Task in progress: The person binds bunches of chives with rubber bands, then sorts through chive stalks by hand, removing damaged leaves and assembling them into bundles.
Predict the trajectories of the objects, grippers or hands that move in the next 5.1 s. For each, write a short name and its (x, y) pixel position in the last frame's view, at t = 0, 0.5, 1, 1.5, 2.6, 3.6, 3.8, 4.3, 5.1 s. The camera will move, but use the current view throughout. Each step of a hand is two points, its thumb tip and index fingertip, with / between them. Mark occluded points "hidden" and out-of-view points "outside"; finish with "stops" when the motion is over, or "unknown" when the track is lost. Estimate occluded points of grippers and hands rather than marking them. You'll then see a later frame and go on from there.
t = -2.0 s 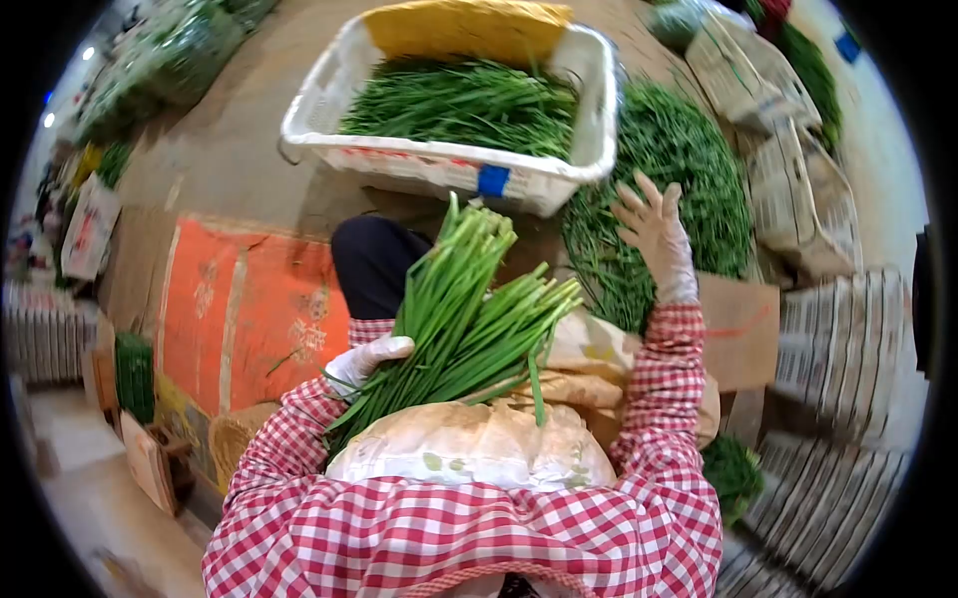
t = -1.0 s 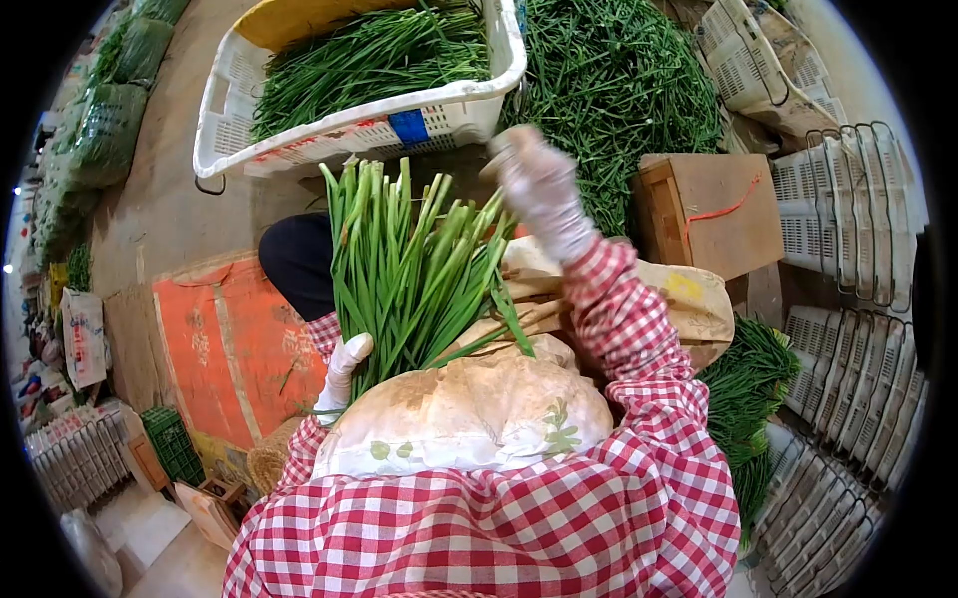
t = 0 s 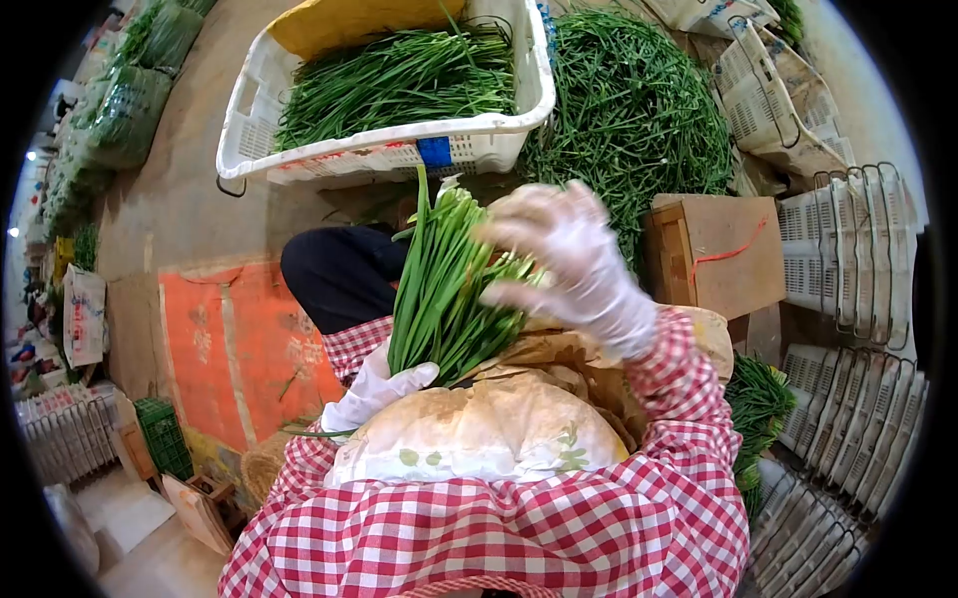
bunch of green chives: (449, 292) (465, 302) (474, 312) (444, 319) (464, 272) (440, 296) (453, 298) (436, 294) (456, 315)
left hand: (437, 369)/(435, 331) (387, 347)/(433, 331) (389, 339)/(443, 326) (370, 328)/(431, 321) (455, 361)/(424, 284) (346, 345)/(405, 327) (398, 379)/(431, 333) (420, 373)/(432, 321) (438, 370)/(443, 330)
right hand: (493, 274)/(486, 231) (521, 208)/(525, 203) (492, 228)/(501, 213) (471, 285)/(464, 238) (487, 242)/(465, 234) (554, 277)/(554, 239) (575, 217)/(580, 209) (454, 306)/(488, 230) (494, 295)/(507, 267)

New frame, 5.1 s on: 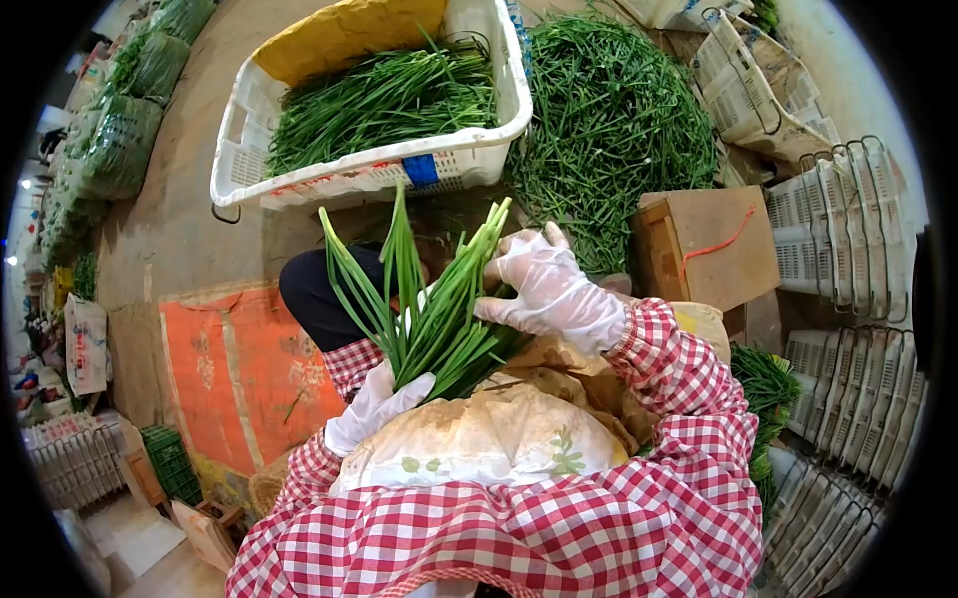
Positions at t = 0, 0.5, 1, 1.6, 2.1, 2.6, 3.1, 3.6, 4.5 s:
bunch of green chives: (446, 326) (468, 319) (473, 327) (482, 329) (485, 335) (440, 328) (443, 318) (459, 315) (427, 312)
left hand: (430, 379)/(434, 341) (439, 378)/(440, 335) (462, 385)/(446, 311) (462, 393)/(443, 313) (465, 396)/(452, 319) (402, 354)/(422, 338) (385, 331)/(414, 331) (417, 360)/(431, 324) (384, 319)/(413, 316)
right hand: (481, 304)/(493, 276) (556, 191)/(562, 149) (505, 254)/(504, 258) (485, 227)/(469, 164) (437, 235)/(457, 207) (554, 116)/(549, 96) (535, 211)/(525, 204) (455, 228)/(470, 225) (496, 234)/(500, 236)

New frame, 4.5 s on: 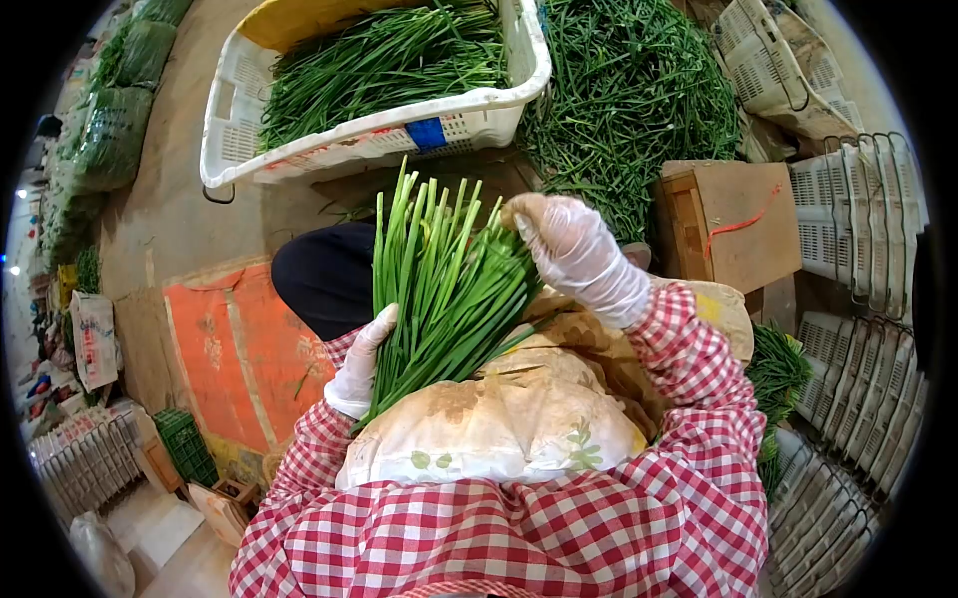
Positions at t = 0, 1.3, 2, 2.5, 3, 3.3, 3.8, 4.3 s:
bunch of green chives: (437, 299) (442, 307) (456, 297) (451, 284) (491, 280) (479, 286) (468, 275) (475, 281)
left hand: (390, 310)/(421, 303) (408, 328)/(431, 310) (386, 307)/(422, 297) (354, 292)/(425, 275) (450, 340)/(470, 298) (432, 323)/(443, 299) (431, 329)/(438, 297) (435, 328)/(445, 302)
right hand: (515, 214)/(519, 216) (475, 260)/(483, 224) (714, 233)/(690, 249) (556, 219)/(524, 235) (561, 234)/(538, 223) (632, 208)/(625, 200) (559, 253)/(590, 206) (603, 240)/(598, 199)

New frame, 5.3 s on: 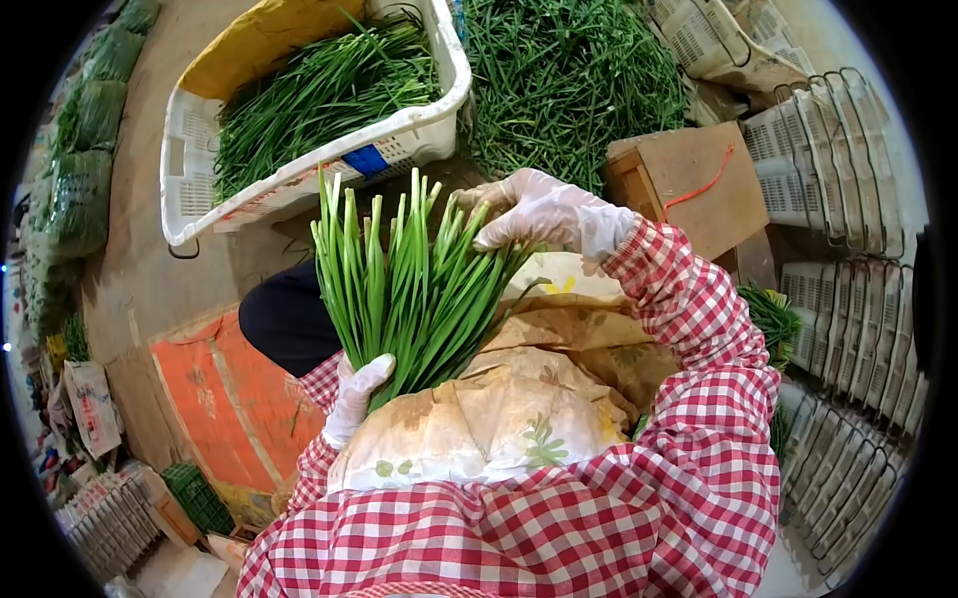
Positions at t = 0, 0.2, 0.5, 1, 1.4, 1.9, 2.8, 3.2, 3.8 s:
bunch of green chives: (412, 299) (413, 297) (408, 296) (400, 295) (403, 276) (511, 152) (582, 314) (613, 309) (504, 237)
left hand: (387, 362)/(387, 324) (384, 359)/(387, 323) (378, 355)/(380, 321) (389, 362)/(389, 324) (414, 324)/(403, 284) (536, 331)/(530, 246) (496, 230)/(493, 237) (320, 192)/(356, 216) (462, 206)/(491, 171)
right hand: (482, 247)/(474, 235) (518, 143)/(518, 135) (570, 234)/(567, 213) (630, 154)/(635, 145) (416, 339)/(412, 298) (505, 152)/(481, 161) (576, 346)/(558, 325) (627, 325)/(582, 317) (506, 294)/(560, 225)

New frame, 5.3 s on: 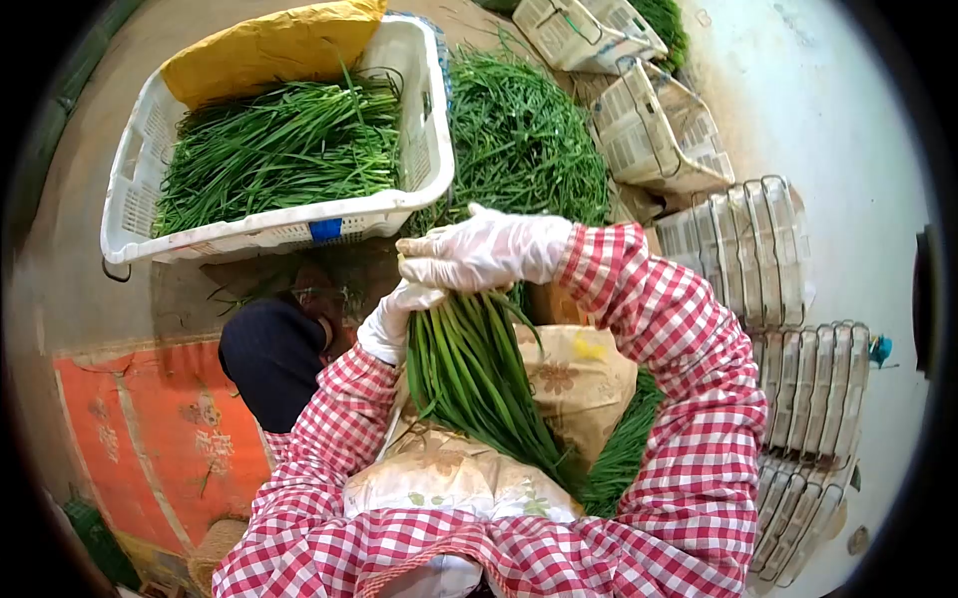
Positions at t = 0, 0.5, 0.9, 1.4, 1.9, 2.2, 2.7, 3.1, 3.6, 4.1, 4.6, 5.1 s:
bunch of green chives: (472, 366) (479, 373) (474, 376) (460, 390) (343, 288) (457, 190) (636, 184) (687, 313) (629, 300) (641, 294) stops
left hand: (436, 291)/(478, 250) (465, 291)/(474, 253) (448, 283)/(479, 253) (491, 298)/(496, 263) (139, 107)/(188, 64) (688, 361)/(719, 349) (866, 319)/(872, 275) (672, 154)/(654, 142) (184, 142)/(186, 141) (247, 144)/(225, 129) (296, 143)/(275, 89) (276, 122)/(273, 113)
right hand: (398, 244)/(403, 219) (412, 261)/(436, 257) (435, 270)/(426, 222) (466, 327)/(472, 324) (577, 326)/(589, 289) (528, 386)/(708, 260) (684, 286)/(788, 234) (708, 305)/(721, 281) (616, 285)/(649, 261) (460, 160)/(466, 135) (342, 136)/(351, 132) (342, 127)/(352, 127)

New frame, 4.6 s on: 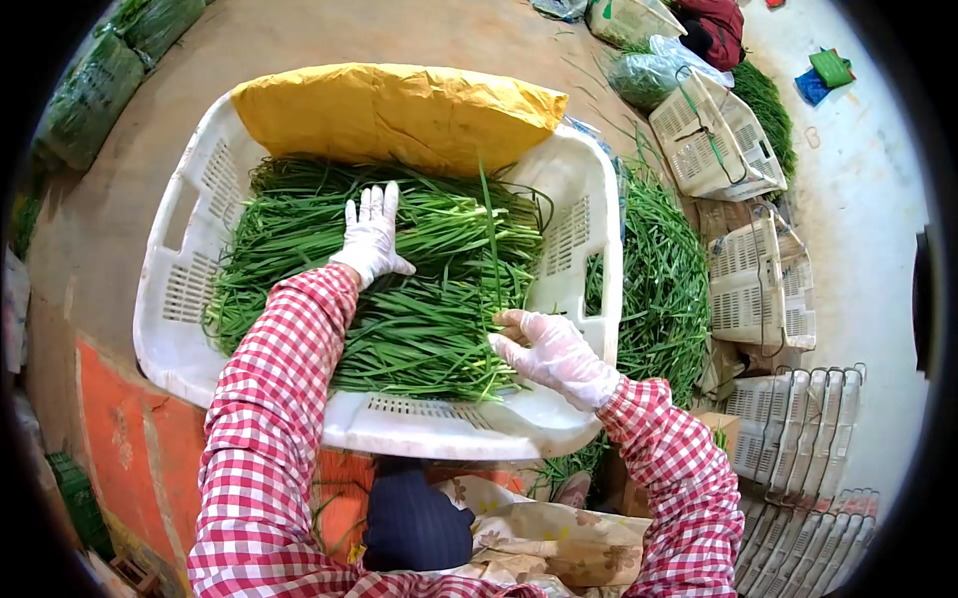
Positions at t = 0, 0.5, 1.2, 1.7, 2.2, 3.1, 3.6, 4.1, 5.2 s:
bunch of green chives: (404, 227) (383, 216) (364, 232) hidden (603, 532) outside outside outside outside
left hand: (410, 270)/(392, 182) (388, 240)/(385, 217) (361, 272)/(356, 205) unknown
right hand: (495, 340)/(502, 320) (485, 296)/(493, 285) (357, 291)/(348, 233) (587, 505)/(881, 206) (616, 565)/(666, 517) outside (658, 573)/(648, 561) (691, 563)/(686, 543) outside

